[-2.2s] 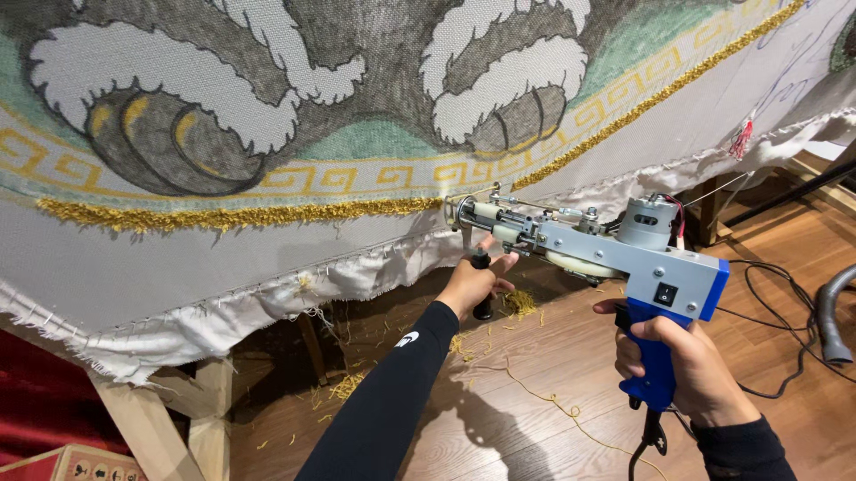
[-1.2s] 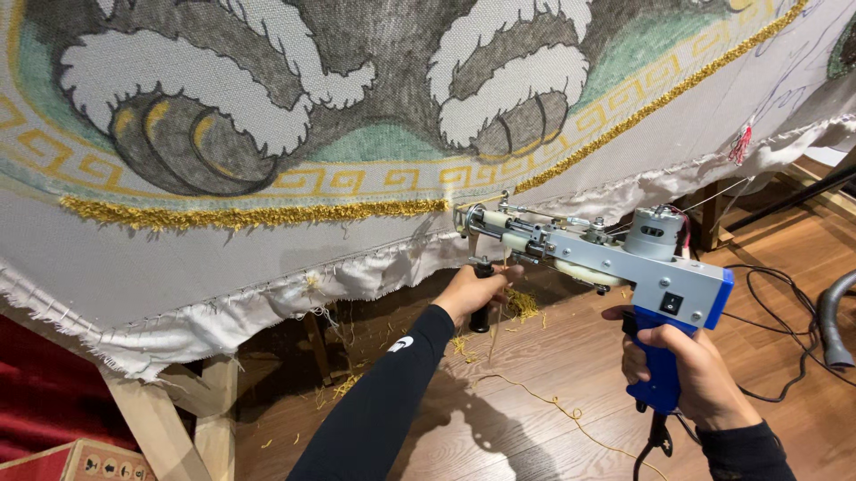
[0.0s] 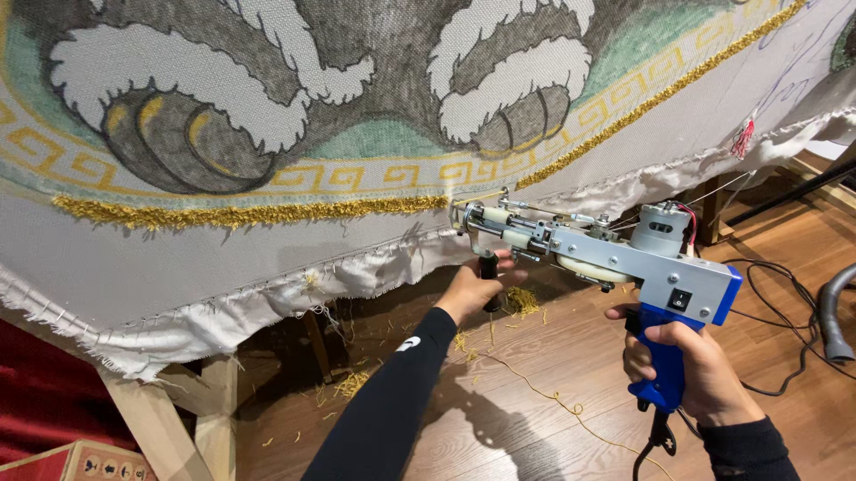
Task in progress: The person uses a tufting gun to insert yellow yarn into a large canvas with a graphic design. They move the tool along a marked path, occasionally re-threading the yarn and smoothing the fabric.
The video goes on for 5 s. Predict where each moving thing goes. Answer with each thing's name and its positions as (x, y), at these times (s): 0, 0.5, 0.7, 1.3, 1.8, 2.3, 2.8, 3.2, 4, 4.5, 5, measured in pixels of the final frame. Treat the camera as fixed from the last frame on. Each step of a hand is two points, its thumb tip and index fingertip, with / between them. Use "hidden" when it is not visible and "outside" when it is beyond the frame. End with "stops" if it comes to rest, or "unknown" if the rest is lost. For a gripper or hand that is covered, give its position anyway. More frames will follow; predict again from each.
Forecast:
blue and silver tufting gun: (626, 262) (623, 259) (625, 257) (614, 258) (604, 254) (586, 252) (559, 257) (562, 254) (616, 252) (631, 250) (650, 251)
yellow yarn strand: (491, 334) (491, 339) (491, 339) (495, 337) (495, 334) (488, 332) (476, 320) (538, 304) (493, 361) (501, 343) (510, 340)
left hand: (514, 281)/(506, 254) (517, 261)/(493, 239) (514, 261)/(520, 259) (515, 266)/(512, 270) (508, 264)/(506, 267) (496, 259)/(493, 269) (461, 257)/(463, 261) (463, 248)/(460, 261) (515, 256)/(491, 229) (517, 249)/(503, 239) (525, 251)/(533, 252)
right hand: (651, 333)/(610, 312) (650, 329)/(608, 312) (653, 327)/(610, 310) (639, 327)/(602, 311) (629, 323)/(593, 307) (601, 320)/(576, 304) (565, 314)/(556, 313) (565, 313)/(556, 312) (640, 323)/(602, 308) (655, 324)/(613, 307) (675, 328)/(629, 308)

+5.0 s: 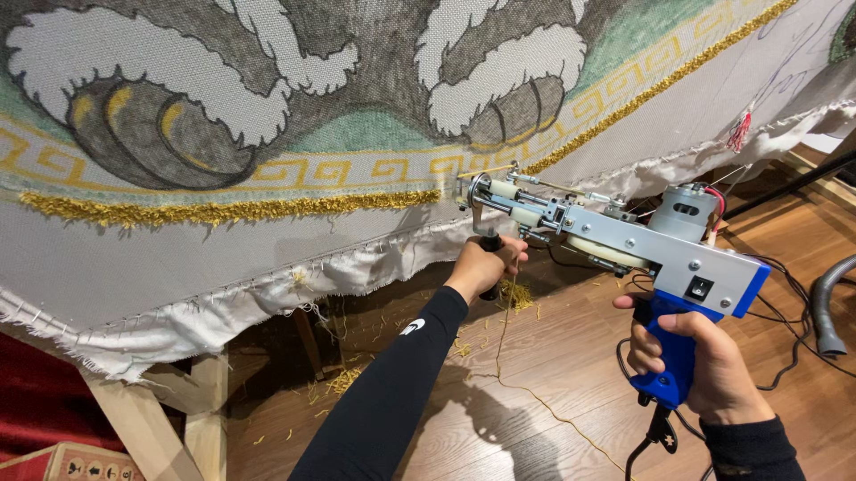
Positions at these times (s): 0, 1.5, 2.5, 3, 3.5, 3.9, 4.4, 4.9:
blue and silver tufting gun: (642, 244) (596, 249) (547, 255) (553, 254) (553, 253) (584, 248) (631, 250) (657, 252)
yellow yarn strand: (503, 337) (481, 332) (473, 311) (531, 308) (525, 296) (480, 333) (502, 336) (508, 331)
left hand: (516, 246)/(525, 247) (491, 268)/(493, 276) (461, 249)/(453, 268) (457, 244)/(448, 258) (457, 240)/(450, 255) (487, 250)/(471, 238) (511, 244)/(502, 244) (521, 252)/(528, 253)
right hand: (668, 323)/(621, 303) (618, 317)/(584, 307) (565, 321)/(548, 305) (561, 322)/(548, 308) (561, 320)/(545, 304) (605, 321)/(573, 297) (658, 330)/(612, 305) (685, 333)/(630, 308)

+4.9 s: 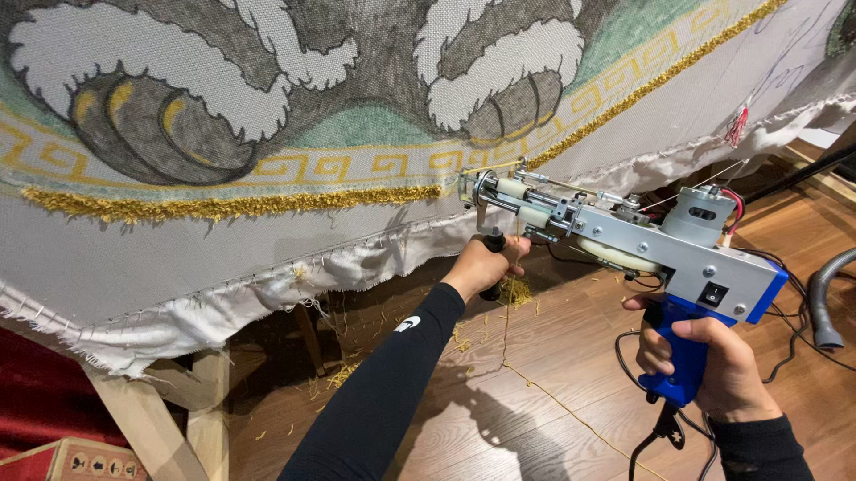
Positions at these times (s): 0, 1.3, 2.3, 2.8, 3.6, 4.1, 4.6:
blue and silver tufting gun: (655, 247) (595, 250) (552, 256) (550, 256) (550, 254) (581, 265) (632, 264)
yellow yarn strand: (507, 327) (485, 326) (478, 312) (501, 283) (511, 281) (510, 292) (532, 323)
left hand: (520, 249)/(527, 249) (491, 269)/(496, 277) (458, 253)/(468, 250) (455, 244)/(456, 247) (461, 237)/(458, 242) (494, 242)/(494, 246) (520, 238)/(523, 242)
right hand: (683, 327)/(629, 303) (621, 319)/(582, 307) (566, 321)/(549, 303) (561, 324)/(544, 307) (559, 320)/(543, 304) (595, 330)/(583, 306) (650, 332)/(623, 307)

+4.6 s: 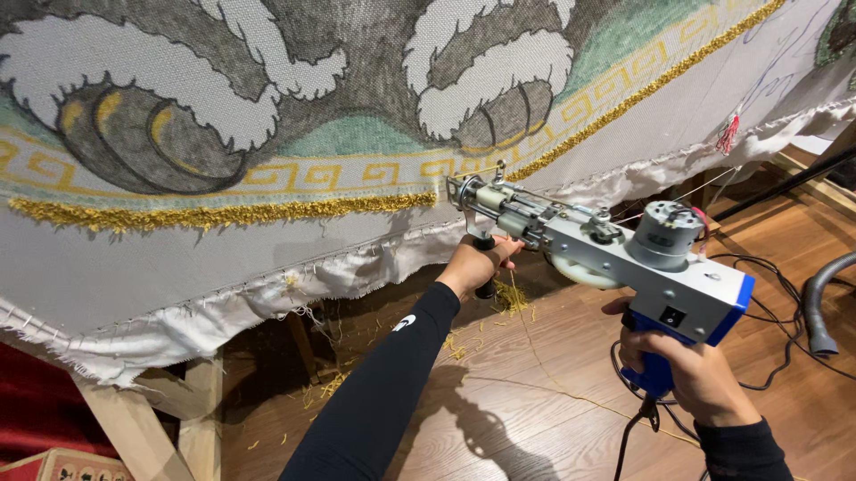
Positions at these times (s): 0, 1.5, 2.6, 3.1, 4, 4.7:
blue and silver tufting gun: (625, 270) (575, 264) (531, 274) stops
yellow yarn strand: (526, 327) (486, 320) (492, 300) (492, 301) (502, 303) (660, 345)
left hand: (514, 243)/(518, 247) (476, 261)/(488, 262) (438, 256)/(424, 266) (441, 254)/(426, 263) (440, 249)/(426, 259) (444, 243)/(431, 255)
right hand: (641, 338)/(615, 312) (584, 330)/(562, 315) (534, 334)/(526, 325) (537, 336)/(528, 324) (535, 331)/(527, 324) (538, 331)/(526, 311)

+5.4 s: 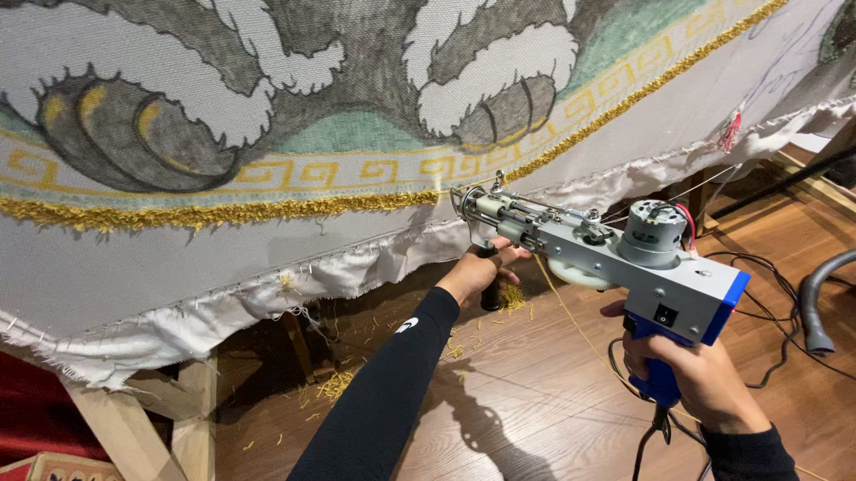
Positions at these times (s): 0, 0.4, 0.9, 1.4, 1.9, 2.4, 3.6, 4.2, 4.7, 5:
blue and silver tufting gun: (617, 269) (629, 273) (645, 274) (709, 231) (611, 213) (591, 215) (590, 220) (645, 235) (650, 240) (632, 254)
yellow yarn strand: (562, 305) (578, 310) (572, 307) (602, 292) (683, 327) (536, 275) (470, 309) (492, 324) (488, 338) (484, 343)
left hand: (516, 250)/(523, 250) (539, 258)/(537, 262) (550, 266)/(557, 272) (565, 240)/(571, 241) (474, 212)/(473, 204) (453, 211)/(457, 210) (450, 215)/(454, 216) (505, 252)/(512, 251) (515, 253)/(521, 257) (512, 262)/(516, 265)
right hand: (643, 343)/(612, 312) (662, 347)/(630, 318) (692, 348)/(663, 322) (660, 287)/(627, 265) (802, 383)/(834, 398) (769, 94)/(740, 115) (653, 327)/(602, 291) (684, 269)/(644, 281) (686, 272)/(649, 281) (666, 289)/(642, 297)

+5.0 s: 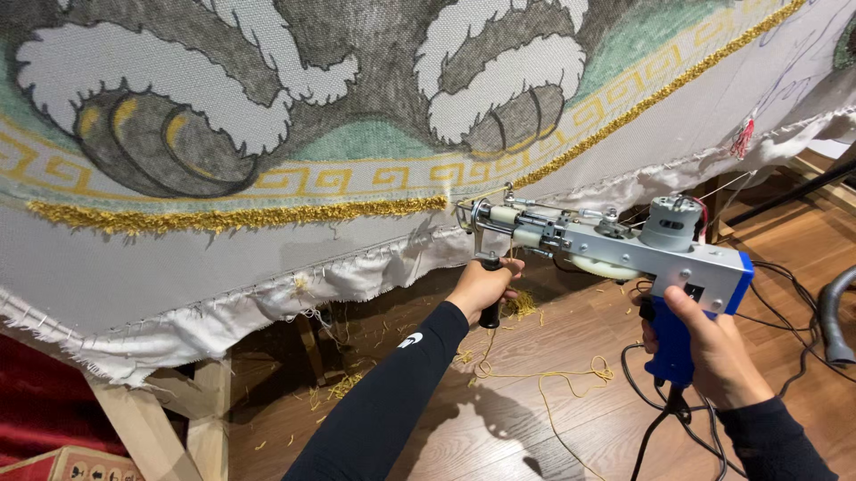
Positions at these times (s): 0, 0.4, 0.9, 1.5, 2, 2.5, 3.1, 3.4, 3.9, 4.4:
blue and silver tufting gun: (638, 258) (623, 261) (616, 258) (613, 257) (604, 253) (574, 261) (565, 268) (567, 267) (578, 268) (631, 265)
yellow yarn strand: (490, 345) (491, 343) (486, 339) (485, 335) (485, 332) (471, 324) (517, 292) (517, 286) (486, 316) (478, 362)
left hand: (518, 265)/(522, 268) (508, 268)/(514, 271) (502, 269)/(509, 270) (501, 267)/(506, 269) (499, 262)/(499, 267) (478, 255)/(478, 267) (474, 246)/(462, 268) (475, 245)/(466, 265) (480, 246)/(473, 259) (525, 257)/(511, 237)
right hand: (671, 292)/(648, 301) (654, 295)/(632, 304) (646, 291)/(626, 305) (643, 289)/(621, 305) (634, 285)/(615, 305) (590, 299)/(582, 303) (570, 307)/(559, 319) (573, 306)/(563, 318) (582, 309)/(569, 313) (652, 309)/(616, 315)

